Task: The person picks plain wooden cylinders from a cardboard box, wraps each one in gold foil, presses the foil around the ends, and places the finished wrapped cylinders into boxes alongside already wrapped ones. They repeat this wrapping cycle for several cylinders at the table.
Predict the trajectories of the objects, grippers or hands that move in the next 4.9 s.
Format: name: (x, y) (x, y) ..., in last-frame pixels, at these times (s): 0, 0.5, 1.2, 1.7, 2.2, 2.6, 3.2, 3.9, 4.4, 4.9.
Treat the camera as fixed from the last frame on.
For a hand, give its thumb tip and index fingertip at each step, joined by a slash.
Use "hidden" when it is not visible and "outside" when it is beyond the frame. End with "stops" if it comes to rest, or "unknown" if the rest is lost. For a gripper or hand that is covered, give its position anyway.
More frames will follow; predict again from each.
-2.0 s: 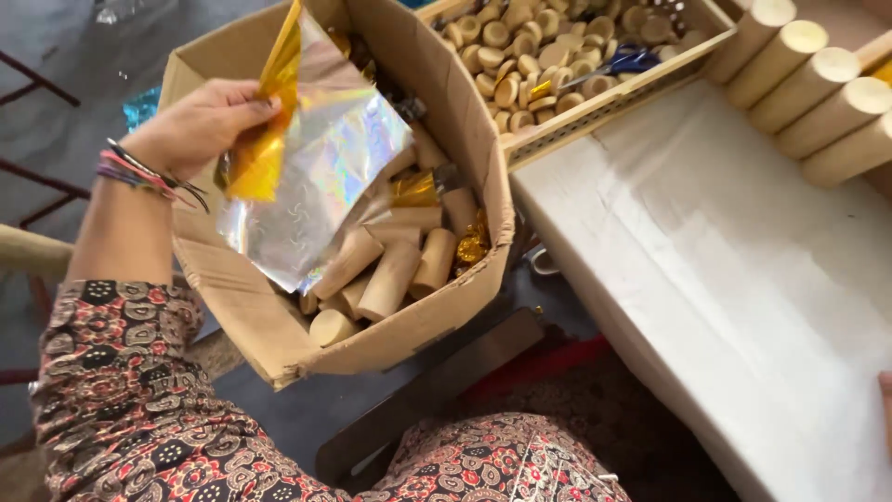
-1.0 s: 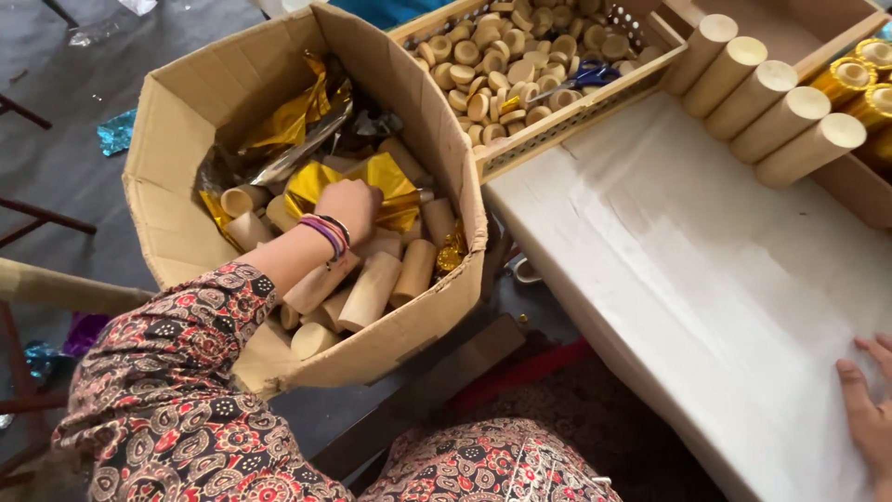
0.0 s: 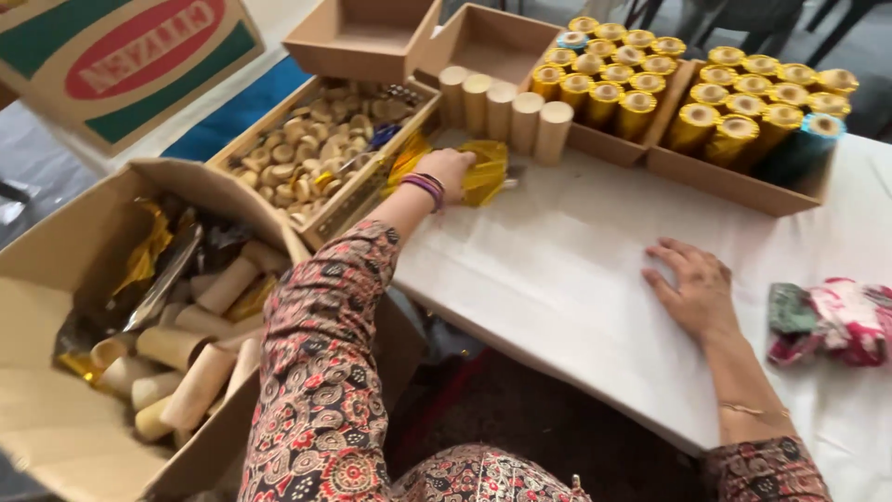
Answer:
stack of gold foil sheets: (467, 170) (453, 173) (440, 171) (442, 165) (461, 181) (467, 187) (463, 191) (472, 182) (453, 191) (453, 191)
gold and silver foil sheet: hidden hidden hidden hidden hidden hidden hidden (421, 155) (489, 176) (591, 266)
left hand: (464, 192)/(465, 171) (458, 189)/(455, 184) (458, 195)/(459, 194) (468, 180)/(462, 180) (470, 176)/(462, 180) (470, 173)/(460, 185) (470, 173)/(466, 186) (418, 151)/(416, 151) (486, 198)/(496, 174) (614, 214)/(629, 201)
right hand: (648, 273)/(653, 251) (643, 276)/(648, 253) (644, 275)/(649, 252) (641, 275)/(648, 252) (641, 277)/(648, 254) (637, 278)/(646, 254) (464, 222)/(473, 176) (454, 243)/(464, 209) (492, 229)/(538, 149) (662, 265)/(669, 222)

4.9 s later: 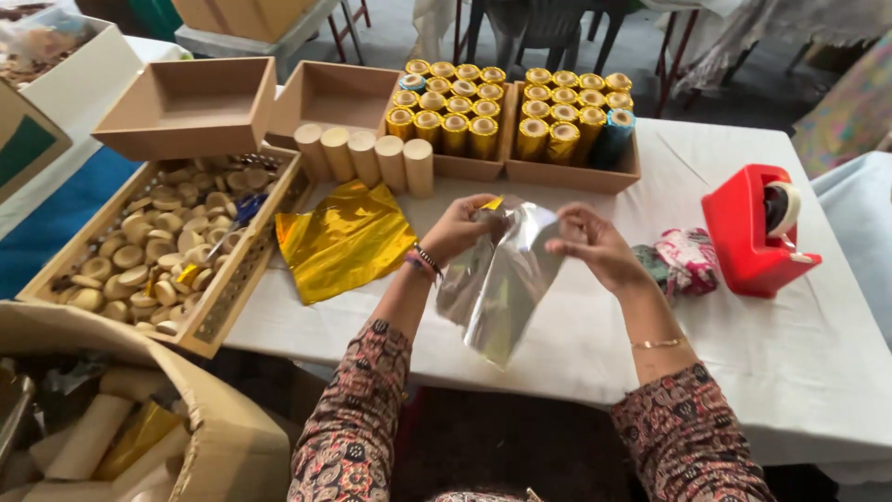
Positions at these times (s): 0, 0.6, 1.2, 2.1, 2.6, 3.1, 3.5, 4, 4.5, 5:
gold and silver foil sheet: (499, 276) (524, 252) (517, 251) (534, 259) (543, 257) (543, 247) (545, 238) (541, 238) stops
wooden cylinder: (418, 167) (418, 167) (410, 152) (523, 243) (524, 263) (544, 254) (544, 251) (538, 255) (528, 250) (530, 247)
left hand: (504, 223)/(513, 208) (492, 206)/(481, 173) (440, 173)/(432, 137) (504, 321)/(489, 280) (503, 296)/(501, 293) (517, 243)/(513, 239) (508, 240)/(510, 223) (504, 239)/(508, 223) (496, 227)/(500, 219) (524, 256)/(516, 237)
right hand: (557, 258)/(551, 220) (566, 229)/(571, 198) (527, 281)/(528, 242) (538, 264)/(542, 229) (546, 284)/(541, 251) (563, 255)/(550, 244) (581, 278)/(580, 206) (582, 236)/(597, 218) (534, 266)/(528, 249) (536, 253)/(529, 239)

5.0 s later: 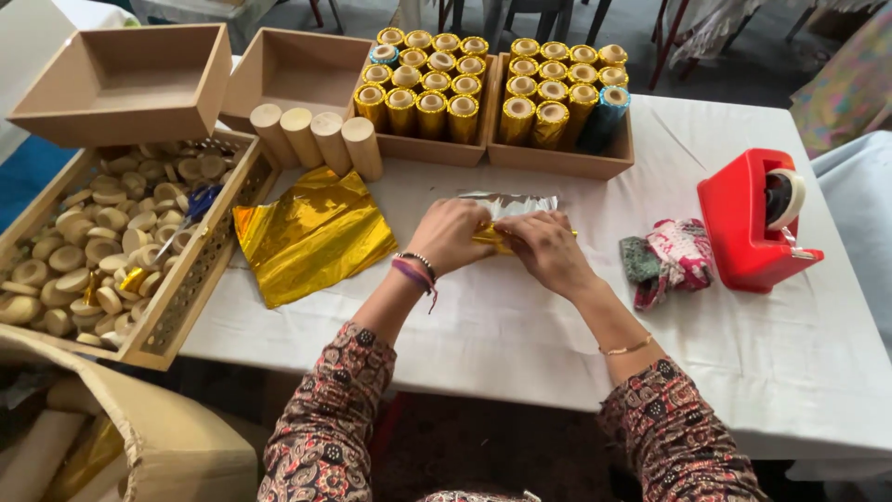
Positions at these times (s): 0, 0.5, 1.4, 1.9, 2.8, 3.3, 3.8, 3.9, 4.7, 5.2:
gold and silver foil sheet: (507, 220) (504, 224) (490, 223) (494, 217) (483, 202) (493, 189) (552, 175) (556, 179) (522, 205) (533, 225)
wooden cylinder: (502, 234) (500, 235) (489, 229) (494, 219) (483, 202) (483, 194) (544, 189) (547, 192) (522, 205) (533, 225)
left hand: (495, 244)/(486, 225) (484, 255)/(484, 225) (476, 220)/(456, 188) (486, 238)/(474, 196) (476, 230)/(473, 191) (481, 216)/(462, 194) (525, 224)/(527, 212) (535, 230)/(533, 212) (511, 211)/(511, 183) (508, 213)/(507, 208)
right hand: (508, 241)/(500, 227) (511, 243)/(506, 220) (500, 229)/(495, 214) (496, 210)/(490, 206) (487, 177)/(488, 155) (555, 201)/(564, 180) (545, 227)/(539, 193) (546, 223)/(541, 195) (518, 242)/(531, 202) (522, 244)/(540, 205)

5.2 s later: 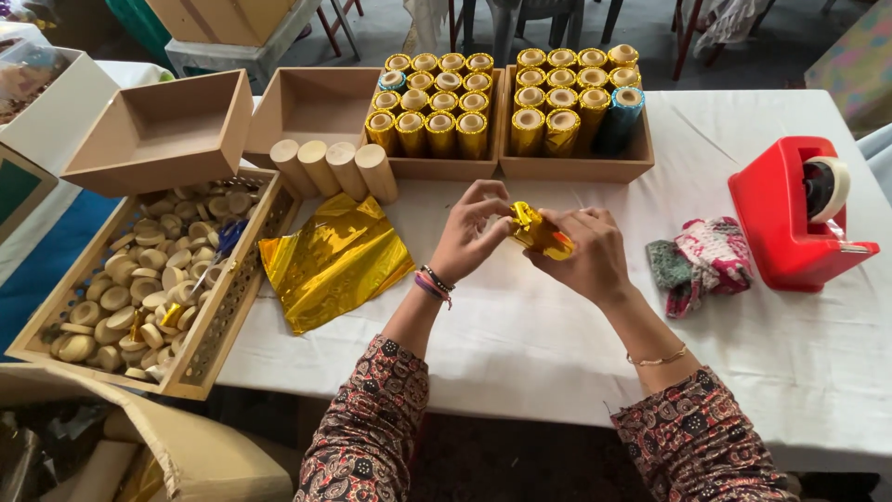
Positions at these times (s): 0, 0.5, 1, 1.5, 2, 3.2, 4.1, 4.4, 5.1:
left hand: (511, 222)/(511, 217) (513, 224)/(514, 220) (511, 228)/(509, 218) (497, 215)/(515, 208) (488, 219)/(485, 195) (202, 213)/(190, 212) (520, 209)/(522, 201) (518, 211)/(528, 206) (522, 224)/(542, 206)

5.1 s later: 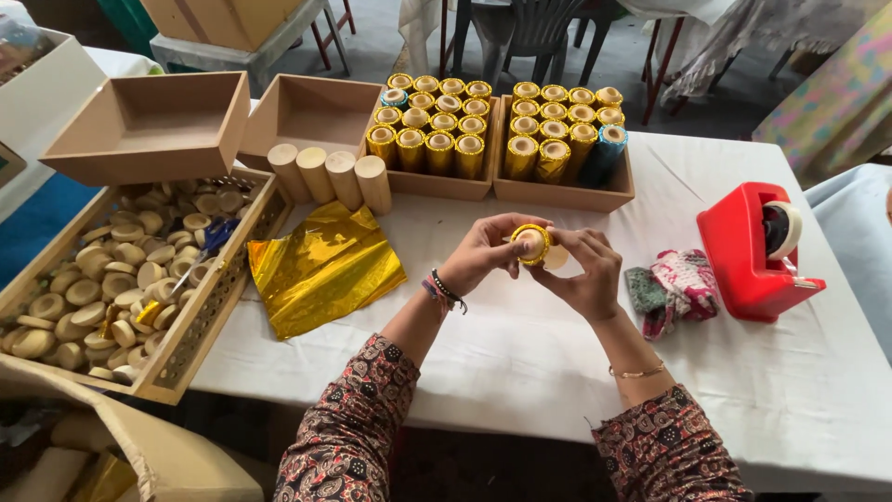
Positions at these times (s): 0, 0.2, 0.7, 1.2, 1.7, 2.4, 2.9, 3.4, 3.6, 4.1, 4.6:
gold and silver foil sheet: (538, 247) (538, 250) (611, 161) (583, 160) stops
wooden cylinder: (538, 247) (538, 250) (611, 161) (583, 160) stops
round wooden cap: (530, 244) (532, 248) (624, 146) (588, 148) (582, 153) stops
left hand: (527, 241)/(545, 227) (532, 251)/(547, 232) (500, 225)/(483, 195) (507, 242)/(492, 206) (504, 246)/(491, 211) (486, 227)/(485, 221) (344, 266)/(328, 257) (345, 257)/(333, 257) (368, 283)/(359, 277) (326, 280)/(325, 275) (334, 270)/(316, 273)
right hand: (532, 263)/(549, 233) (533, 266)/(552, 237) (583, 175)/(618, 161) (559, 179)/(596, 163) (567, 189)/(587, 174) (499, 280)/(505, 252) (496, 286)/(497, 256) (496, 286)/(499, 255) stops

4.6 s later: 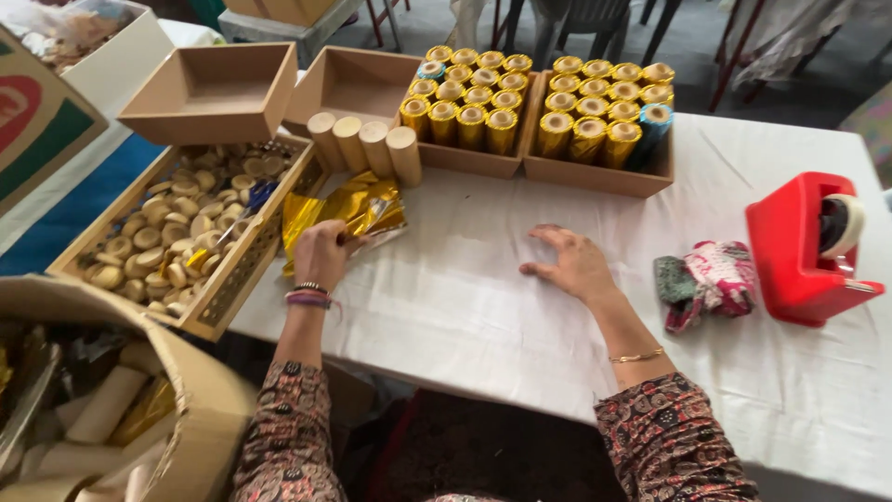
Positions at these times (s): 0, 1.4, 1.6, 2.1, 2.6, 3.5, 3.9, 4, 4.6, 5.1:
gold and silver foil sheet: hidden (326, 186) (312, 167) (483, 283) (518, 259) (549, 239) (522, 242) (513, 244) (524, 275) (530, 249)
wooden cylinder: (404, 156) (404, 156) (404, 156) (404, 156) (404, 156) (404, 156) (399, 151) (396, 153) (531, 235) (535, 235)
left hand: (364, 236)/(347, 237) (328, 197)/(315, 197) (310, 182)/(296, 175) (504, 257)/(517, 238) (486, 229)/(497, 199) (512, 267)/(514, 246) (408, 167)/(400, 127) (404, 164)/(399, 131) (508, 241)/(508, 205) (515, 281)/(514, 205)
right hand: (520, 270)/(532, 235) (518, 273)/(533, 236) (518, 274)/(534, 235) (556, 267)/(553, 202) (576, 247)/(590, 228) (542, 265)/(559, 239) (527, 281)/(532, 241) (528, 287)/(529, 243) (539, 270)/(558, 203) (542, 259)/(543, 224)

